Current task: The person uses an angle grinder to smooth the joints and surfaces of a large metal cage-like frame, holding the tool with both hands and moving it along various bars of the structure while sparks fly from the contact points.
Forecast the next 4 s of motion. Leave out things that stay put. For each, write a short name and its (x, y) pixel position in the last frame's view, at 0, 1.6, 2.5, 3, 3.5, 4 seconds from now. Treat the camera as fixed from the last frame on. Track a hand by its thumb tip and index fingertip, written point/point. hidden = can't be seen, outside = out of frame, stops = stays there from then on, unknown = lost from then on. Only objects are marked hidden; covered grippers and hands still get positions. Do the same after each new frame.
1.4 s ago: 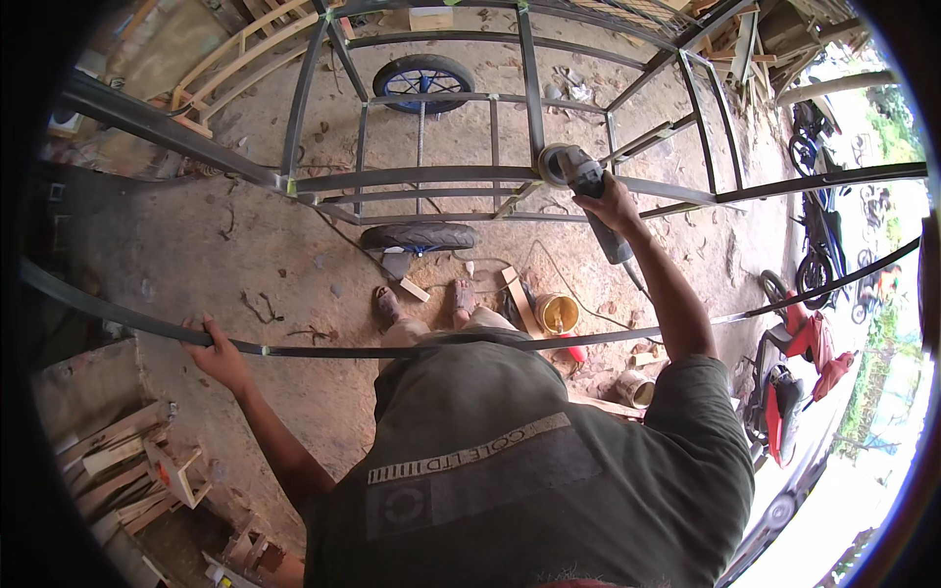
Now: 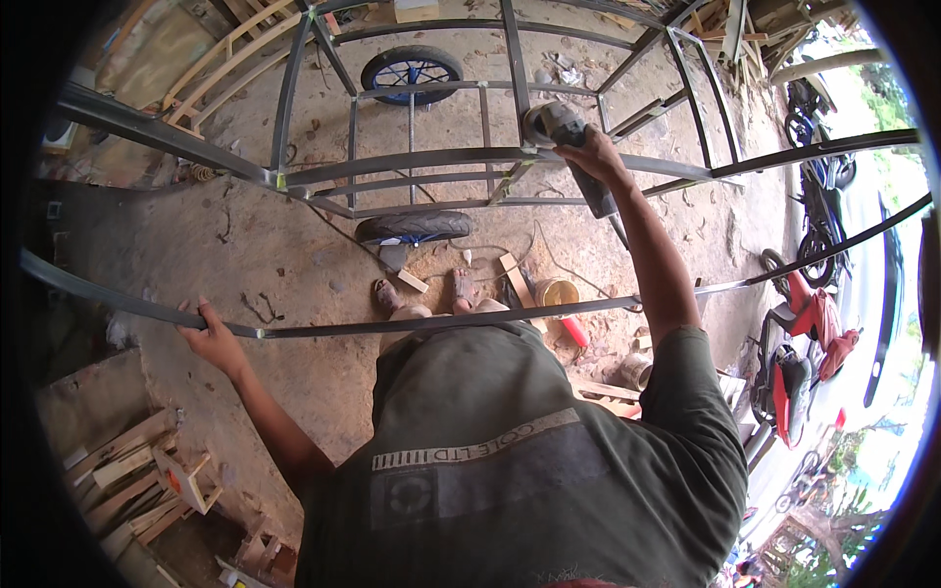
black and silver angle grinder: (572, 144) (571, 150) (593, 168) (587, 175) (567, 144) (537, 177)
right hand: (557, 155)/(578, 145) (562, 159)/(577, 140) (581, 177)/(598, 164) (578, 187)/(596, 171) (554, 152)/(573, 136) (522, 186)/(538, 164)

